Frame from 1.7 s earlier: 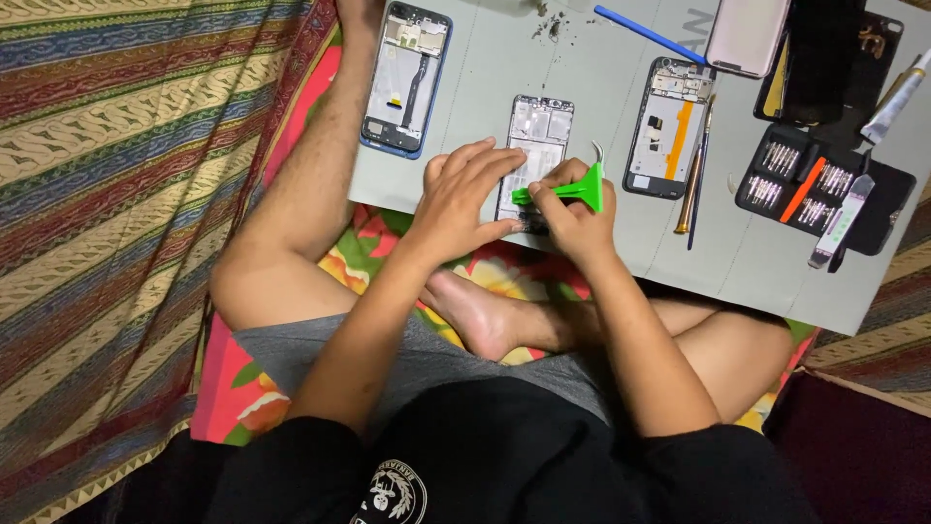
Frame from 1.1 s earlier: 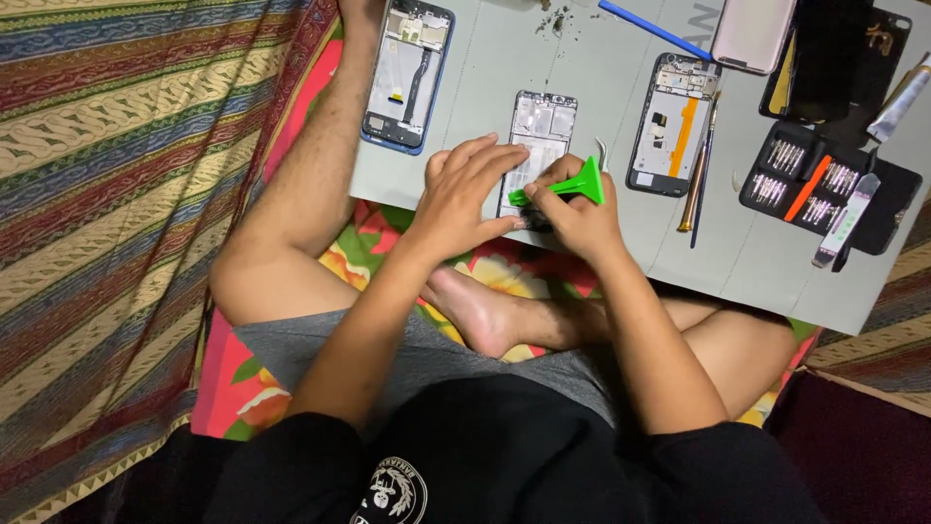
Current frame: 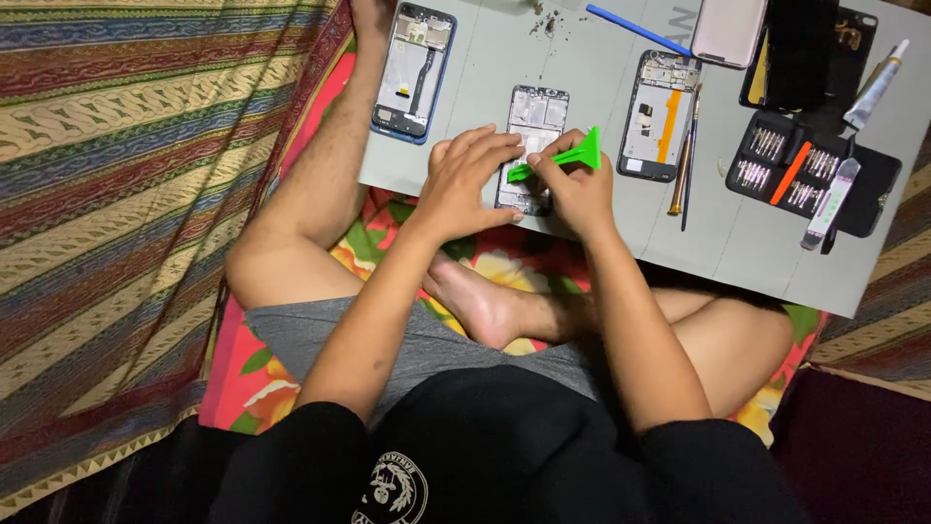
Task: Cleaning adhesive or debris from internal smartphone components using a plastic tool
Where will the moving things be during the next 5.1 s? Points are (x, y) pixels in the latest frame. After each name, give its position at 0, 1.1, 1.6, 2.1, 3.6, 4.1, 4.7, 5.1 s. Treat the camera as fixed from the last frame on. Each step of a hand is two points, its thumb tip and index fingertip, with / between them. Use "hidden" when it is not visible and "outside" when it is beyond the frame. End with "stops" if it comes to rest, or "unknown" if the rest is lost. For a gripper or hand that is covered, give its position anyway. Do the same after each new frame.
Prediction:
green plastic scraper: (559, 160) (568, 173) (572, 165) (581, 167) (551, 227) stops
silver smartphone mid-frame: (532, 150) (543, 170) (541, 159) (532, 160) (516, 163) stops
left hand: (519, 218)/(522, 152) (519, 230)/(526, 167) (484, 224)/(518, 165) (480, 196)/(507, 170) (486, 187)/(527, 141) stops
right hand: (532, 159)/(543, 161) (545, 172)/(549, 175) (557, 158)/(558, 160) (556, 164)/(561, 161) (526, 200)/(543, 215) (520, 197)/(539, 210) stops

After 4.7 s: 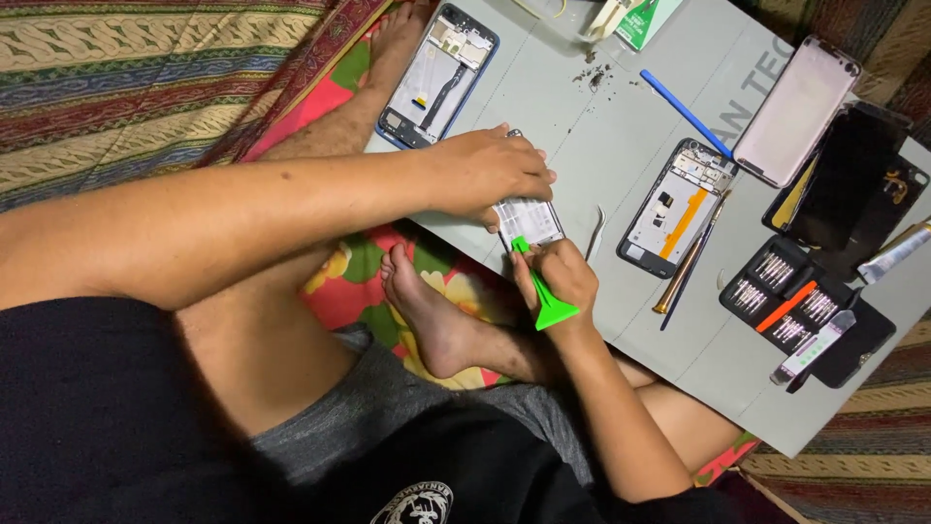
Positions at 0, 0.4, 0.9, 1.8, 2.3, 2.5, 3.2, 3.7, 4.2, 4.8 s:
green plastic scraper: (540, 287) (542, 288) (541, 286) (581, 276) (566, 264) (554, 261) (558, 254) (558, 251) (563, 253) (573, 236)
silver smartphone mid-frame: (528, 213) (528, 213) (527, 212) (524, 187) (518, 217) (524, 226) stops
left hand: (488, 224)/(547, 194) (488, 226)/(546, 194) (487, 225)/(545, 192) (518, 213)/(534, 151) (515, 193)/(552, 173) (514, 214)/(537, 175) (517, 200)/(531, 179) stops
right hand: (518, 253)/(529, 265) (520, 254)/(531, 267) (521, 253)/(532, 269) (571, 242)/(575, 253) (554, 233)/(562, 245) (539, 230)/(547, 241) (535, 230)/(548, 239) (535, 228)/(551, 239) (538, 229)/(551, 238) (545, 227)/(557, 229)

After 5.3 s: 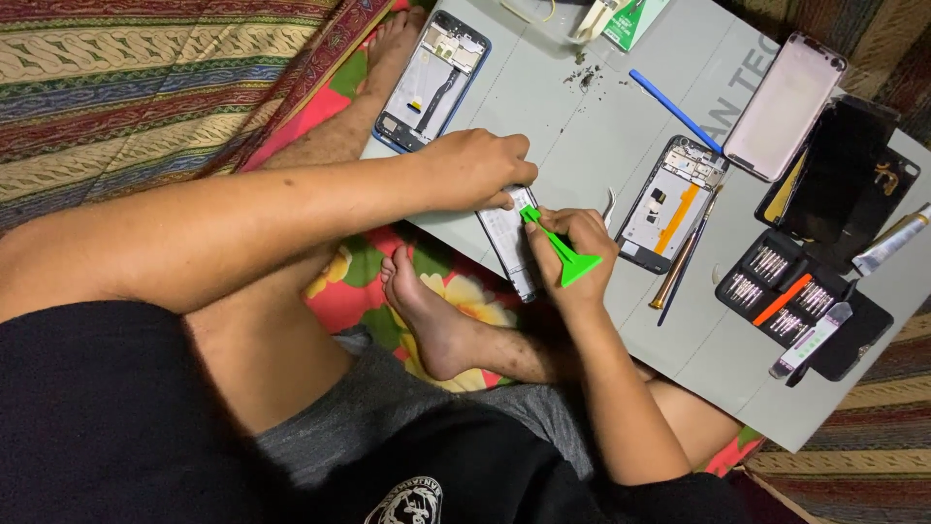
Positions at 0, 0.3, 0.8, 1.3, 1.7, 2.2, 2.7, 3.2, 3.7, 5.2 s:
green plastic scraper: (559, 246) (570, 223) (572, 219) (575, 226) (576, 211) (575, 209) (576, 210) (578, 221) (531, 254) (533, 248)
right hand: (532, 225)/(543, 232) (541, 221)/(552, 220) (542, 222)/(549, 213) (542, 222)/(553, 214) (544, 219)/(550, 208) (543, 219)/(550, 210) (542, 220)/(547, 210) (560, 243)/(574, 221) (536, 277)/(533, 246) (549, 268)/(536, 246)

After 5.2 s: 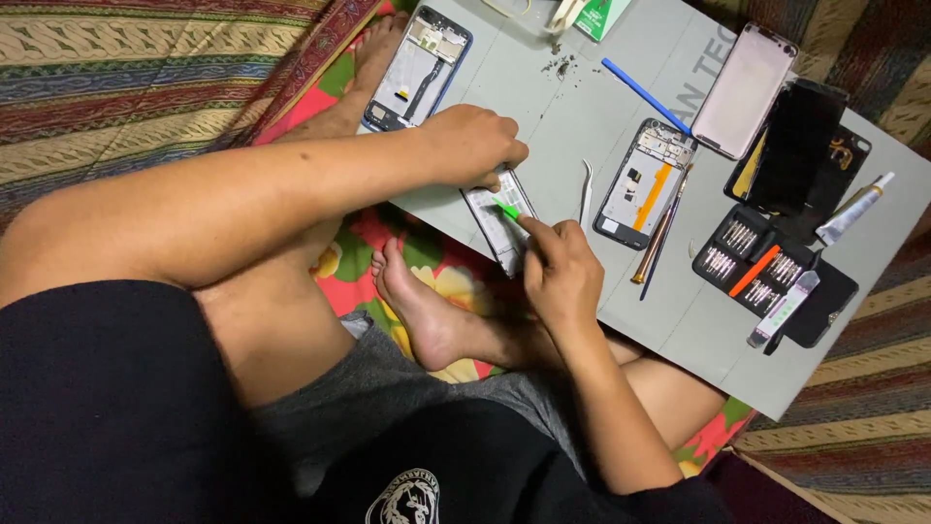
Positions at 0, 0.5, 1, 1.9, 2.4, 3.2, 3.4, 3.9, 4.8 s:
green plastic scraper: (521, 226) (506, 230) (505, 216) (504, 212) (504, 221) (501, 215) stops
right hand: (537, 244)/(524, 224) (512, 249)/(510, 218) (513, 236)/(511, 203) (513, 235)/(510, 204) (509, 245)/(509, 212) (500, 238)/(505, 206) (503, 235)/(505, 205) stops

